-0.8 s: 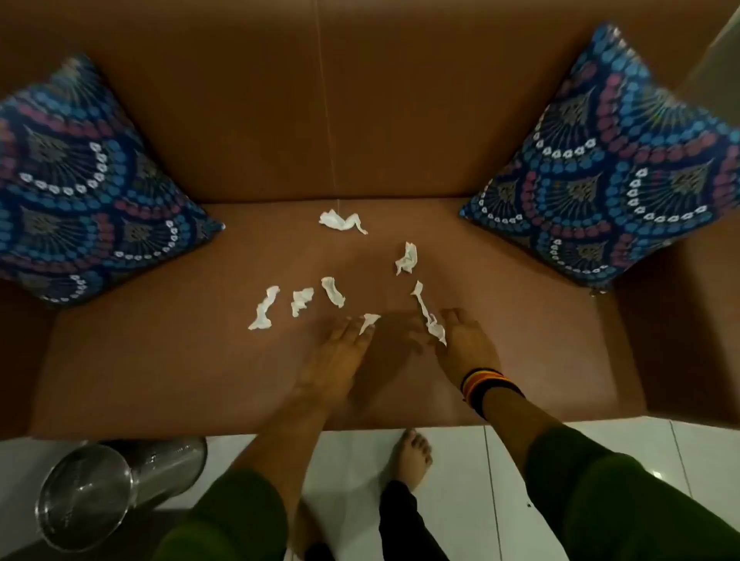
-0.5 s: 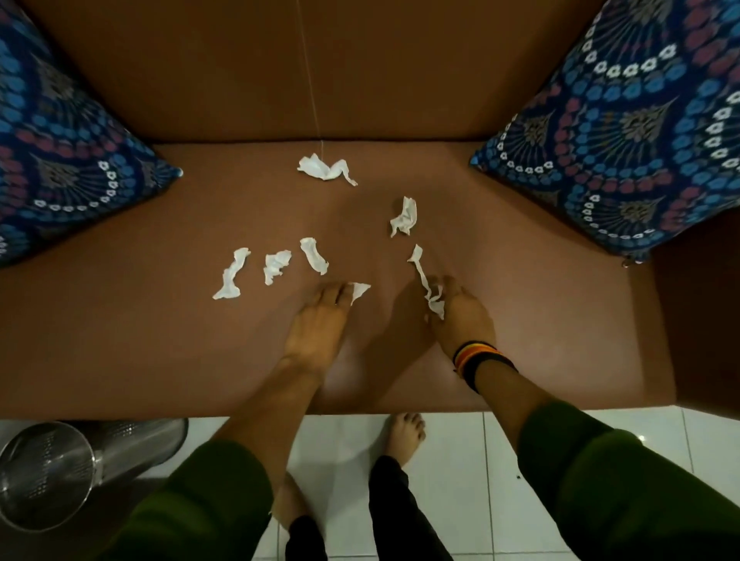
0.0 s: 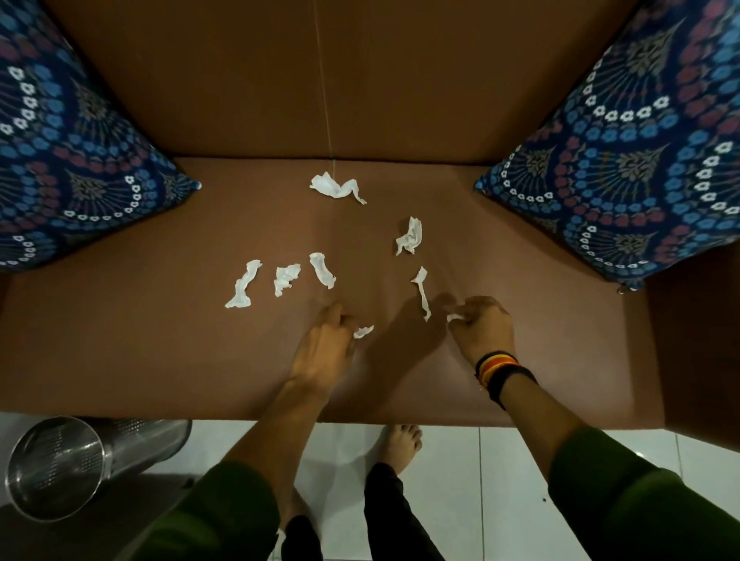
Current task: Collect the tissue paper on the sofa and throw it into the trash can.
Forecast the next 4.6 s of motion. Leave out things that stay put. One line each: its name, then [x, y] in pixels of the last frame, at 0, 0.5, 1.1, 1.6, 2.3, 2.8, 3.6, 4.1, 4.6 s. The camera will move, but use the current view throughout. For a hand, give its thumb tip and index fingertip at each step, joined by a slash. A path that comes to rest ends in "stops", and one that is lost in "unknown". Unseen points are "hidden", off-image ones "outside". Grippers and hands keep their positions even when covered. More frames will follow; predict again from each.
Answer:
small white tissue scrap: [363, 332] [353, 290] [353, 299] [330, 338] hidden hidden hidden hidden hidden
small crumpled white tissue: [454, 317] [407, 315] [418, 343] [390, 355] hidden hidden hidden hidden hidden
thin twisted white tissue: [422, 291] [412, 283] [409, 313] [376, 334] [21, 467] hidden hidden hidden hidden
long white tissue strip: [243, 286] [243, 286] [243, 286] [243, 286] [243, 286] [243, 286] [243, 286] [268, 277] [344, 213]
crumpled white tissue piece: [286, 278] [286, 278] [286, 278] [286, 278] [286, 278] [286, 278] [286, 278] [329, 291] [402, 265]
left hand: [350, 337]/[354, 322] [326, 292]/[334, 286] [326, 308]/[333, 279] [314, 337]/[313, 325] outside/[6, 484] [28, 493]/[19, 472] [213, 313]/[222, 269] [269, 291]/[275, 285] [336, 208]/[338, 203]
right hand: [454, 319]/[456, 313] [411, 312]/[420, 286] [417, 326]/[420, 316] [394, 342]/[389, 345] [66, 457]/[65, 451] [55, 471]/[41, 450] [282, 298]/[287, 261] [340, 288]/[332, 282] [403, 255]/[408, 255]

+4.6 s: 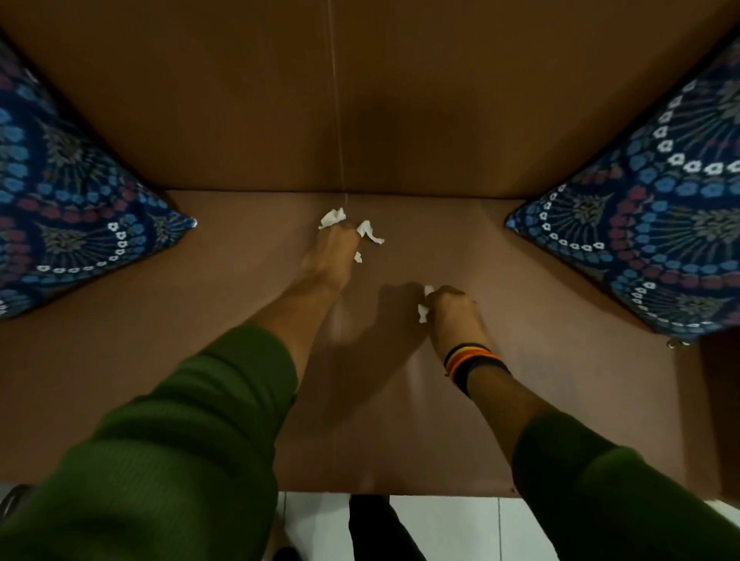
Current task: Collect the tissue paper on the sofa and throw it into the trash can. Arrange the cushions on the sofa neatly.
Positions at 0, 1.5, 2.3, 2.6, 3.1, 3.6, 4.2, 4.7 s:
blue patterned cushion: [64, 197] [64, 197] [64, 197] [51, 176] [189, 175] [189, 181] stops
blue patterned cushion: [653, 208] [653, 208] [653, 208] [653, 208] [653, 208] [653, 208] [653, 208] [714, 213]
left hand: [350, 251]/[351, 244] outside/[1, 537] outside outside outside [64, 225]/outside [610, 161]/[564, 84] outside/[678, 124]
right hand: [425, 305]/[430, 302] [23, 544]/[20, 513] outside/[9, 193] outside/[43, 103] [112, 157]/[209, 149] [201, 234]/[308, 185] outside outside

